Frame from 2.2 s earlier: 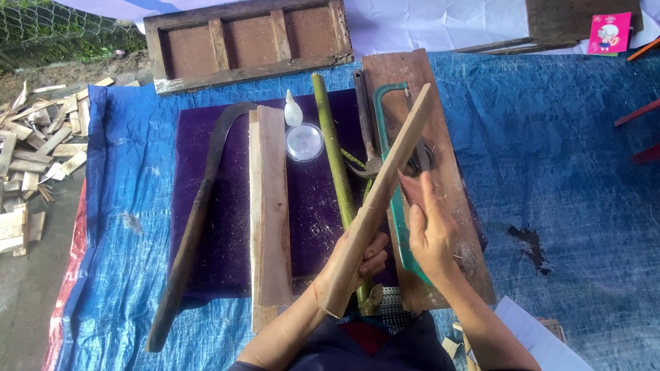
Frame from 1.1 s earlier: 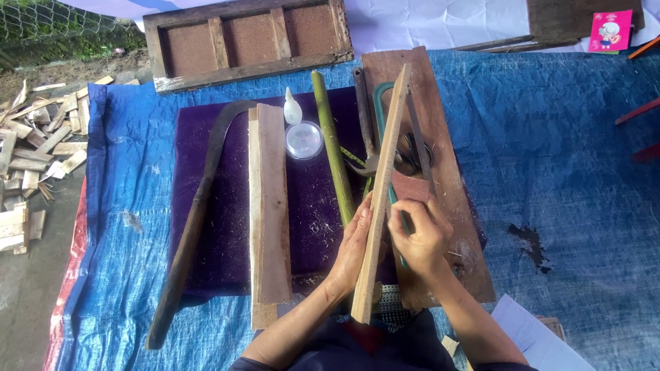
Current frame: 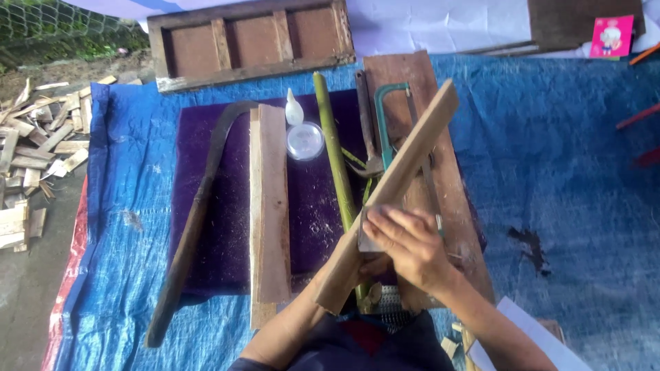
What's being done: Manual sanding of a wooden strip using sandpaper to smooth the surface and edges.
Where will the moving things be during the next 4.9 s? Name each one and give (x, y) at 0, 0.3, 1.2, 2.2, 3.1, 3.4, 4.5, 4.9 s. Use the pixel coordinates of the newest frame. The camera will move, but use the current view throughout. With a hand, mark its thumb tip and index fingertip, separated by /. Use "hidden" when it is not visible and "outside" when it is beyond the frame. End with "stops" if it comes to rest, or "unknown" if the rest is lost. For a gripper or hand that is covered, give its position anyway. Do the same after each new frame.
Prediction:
piece of sandpaper: (371, 231) (382, 214) (373, 225) (388, 198) (381, 193) (390, 192) (371, 198) (367, 205)
left hand: (374, 233)/(380, 242) (374, 216)/(393, 223) (366, 222)/(379, 244) (371, 210)/(385, 228) (356, 213)/(370, 219) (336, 220)/(369, 226) (360, 210)/(382, 222) (363, 211)/(377, 226)
right hand: (379, 235)/(366, 226) (388, 221)/(377, 216) (381, 220)/(371, 219) (398, 200)/(385, 189) (393, 199)/(376, 186) (402, 197)/(386, 187) (385, 206)/(368, 195) (380, 213)/(365, 204)

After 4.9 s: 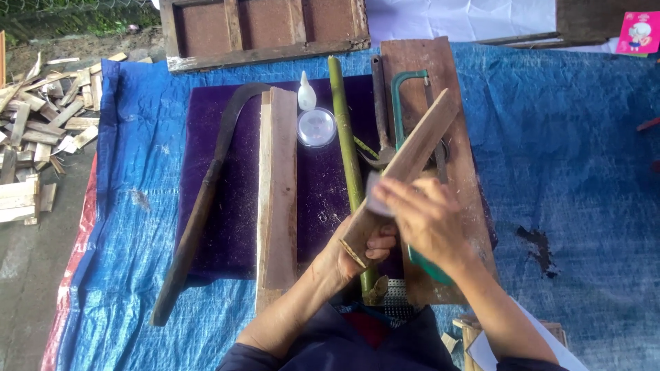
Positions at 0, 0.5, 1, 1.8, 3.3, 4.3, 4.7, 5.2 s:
flat wooden strip: (400, 175) (399, 174) (398, 178) (399, 179) (394, 181) (409, 161) (417, 150) (415, 147)
piece of sandpaper: (379, 194) (380, 188) (381, 196) (376, 204) (401, 188) (396, 189) (411, 172) (392, 196)
left hand: (374, 199)/(388, 216) (375, 197)/(383, 216) (373, 193)/(387, 217) (372, 199)/(388, 222) (355, 196)/(385, 212) (371, 247)/(385, 220) (374, 256)/(381, 209) (379, 255)/(385, 202)
right hand: (393, 203)/(377, 193) (395, 195)/(378, 186) (398, 202)/(382, 195) (394, 210)/(381, 203) (420, 193)/(400, 185) (402, 198)/(390, 185) (417, 185)/(403, 167) (405, 195)/(388, 187)

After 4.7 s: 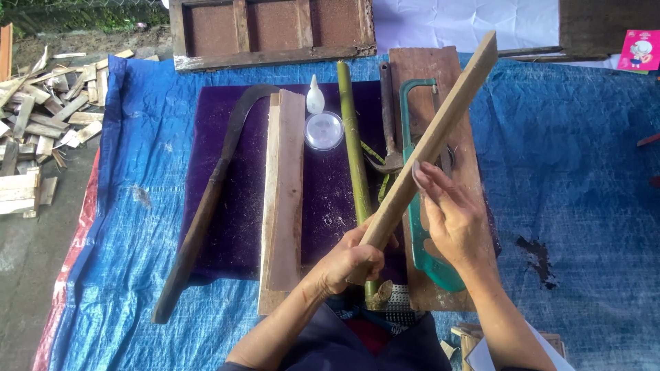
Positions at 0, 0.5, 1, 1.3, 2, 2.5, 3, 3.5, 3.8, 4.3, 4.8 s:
flat wooden strip: (425, 157) (423, 154) (425, 170) (433, 171) (424, 163) (419, 164) (417, 165) (415, 162) (417, 162) (413, 162) (409, 159)
piece of sandpaper: (421, 178) (399, 201) (396, 211) (408, 195) (390, 216) (398, 191) (403, 177) (401, 179) (403, 175) (393, 191) (378, 210)
left hand: (379, 261)/(387, 214) (385, 260)/(391, 208) (384, 262)/(400, 252) (382, 264)/(403, 259) (378, 261)/(385, 230) (378, 258)/(384, 228) (381, 247)/(383, 219) (378, 247)/(382, 221) (381, 243)/(383, 218) (380, 242)/(381, 218) (375, 243)/(382, 219)
right hand: (426, 191)/(413, 174) (412, 201)/(396, 193) (407, 211)/(393, 201) (417, 206)/(408, 192) (397, 230)/(393, 215) (409, 196)/(402, 190) (407, 194)/(399, 184) (416, 186)/(406, 181) (412, 185)/(408, 175) (406, 195)/(396, 188) (389, 218)/(380, 210)

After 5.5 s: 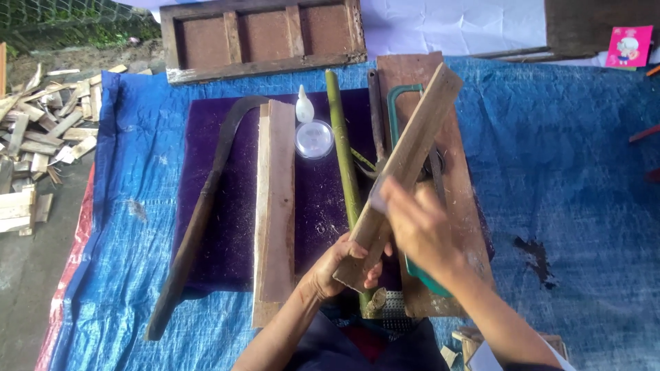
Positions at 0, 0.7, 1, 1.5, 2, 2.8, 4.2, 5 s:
flat wooden strip: (401, 173) (406, 163) (400, 164) (414, 177) (446, 173) (393, 210) (388, 202) (386, 205)
piece of sandpaper: (381, 194) (448, 168) (470, 182) (471, 186) (464, 187) (471, 194) (412, 189) (429, 165)
left hand: (370, 254)/(378, 227) (364, 255)/(386, 234) (362, 256)/(386, 231) (366, 242)/(383, 240) (393, 277)/(386, 223) (353, 233)/(392, 226) (356, 237)/(378, 239) (349, 236)/(384, 251)
right hand: (389, 203)/(384, 198) (450, 179)/(442, 190) (464, 184)/(466, 180) (469, 189)/(462, 175) (463, 188)/(458, 171) (454, 191)/(460, 189) (419, 201)/(409, 190) (439, 179)/(426, 168)

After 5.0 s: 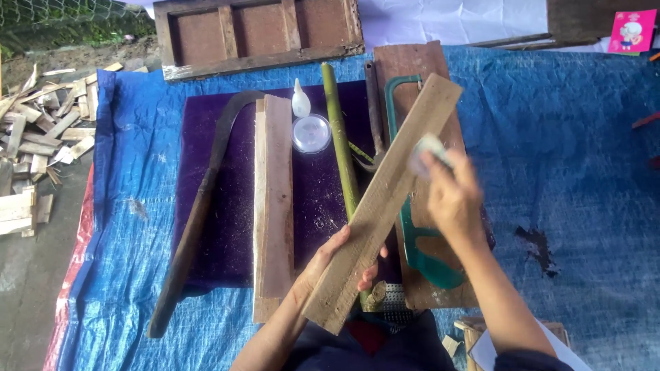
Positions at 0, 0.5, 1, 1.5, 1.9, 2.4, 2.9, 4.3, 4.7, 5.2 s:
flat wooden strip: (384, 199) (380, 200) (389, 208) (389, 212) (386, 209) (382, 214) (384, 216) stops
piece of sandpaper: (427, 157) (413, 168) (446, 148) (455, 137) (441, 156) (452, 139) (463, 129) (439, 146) (460, 116) (446, 123)
left hand: (347, 231)/(383, 244) (345, 226)/(380, 255) (358, 237)/(386, 251) (357, 239)/(385, 251) (353, 236)/(380, 248) (349, 240)/(378, 254) (351, 244)/(380, 257) (350, 246)/(374, 254) (354, 255)/(378, 247) (356, 254)/(376, 255)
right hand: (437, 171)/(423, 161) (421, 177)/(415, 160) (452, 158)/(444, 143) (455, 153)/(454, 131) (448, 164)/(440, 149) (456, 156)/(452, 134) (466, 144)/(465, 120) (431, 162)/(432, 142) (454, 130)/(456, 115) (462, 139)/(442, 115)

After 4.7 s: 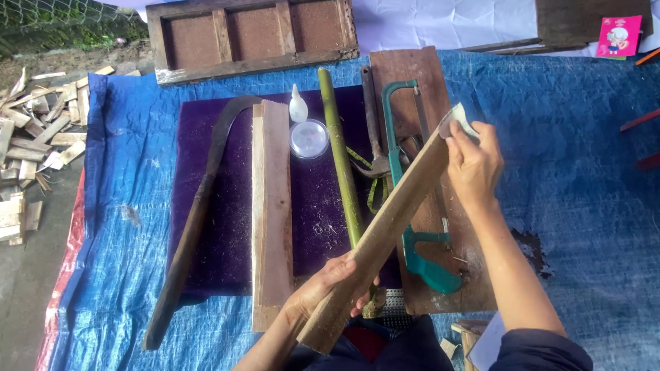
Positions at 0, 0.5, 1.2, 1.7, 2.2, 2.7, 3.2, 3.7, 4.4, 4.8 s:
flat wooden strip: (384, 226) (382, 228) (379, 229) (385, 225) (371, 214) stops
piece of sandpaper: (457, 124) (443, 131) (442, 125) (450, 123) (450, 151) (459, 156) (460, 161) (408, 169) (381, 199) (381, 191)
left hand: (355, 264)/(379, 255) (357, 263)/(376, 263) (354, 264)/(373, 261) (359, 265)/(373, 270) (342, 249)/(367, 257) (343, 249)/(368, 252) (341, 248)/(370, 267) (342, 245)/(371, 257) (345, 238)/(377, 264) (341, 234)/(375, 260)
right hand: (451, 137)/(453, 123) (459, 146)/(440, 122) (446, 139)/(442, 135) (449, 135)/(450, 122) (461, 152)/(460, 159) (464, 161)/(460, 148) (460, 164)/(461, 150) (414, 187)/(404, 170) (395, 209)/(369, 200) (398, 198)/(374, 185)

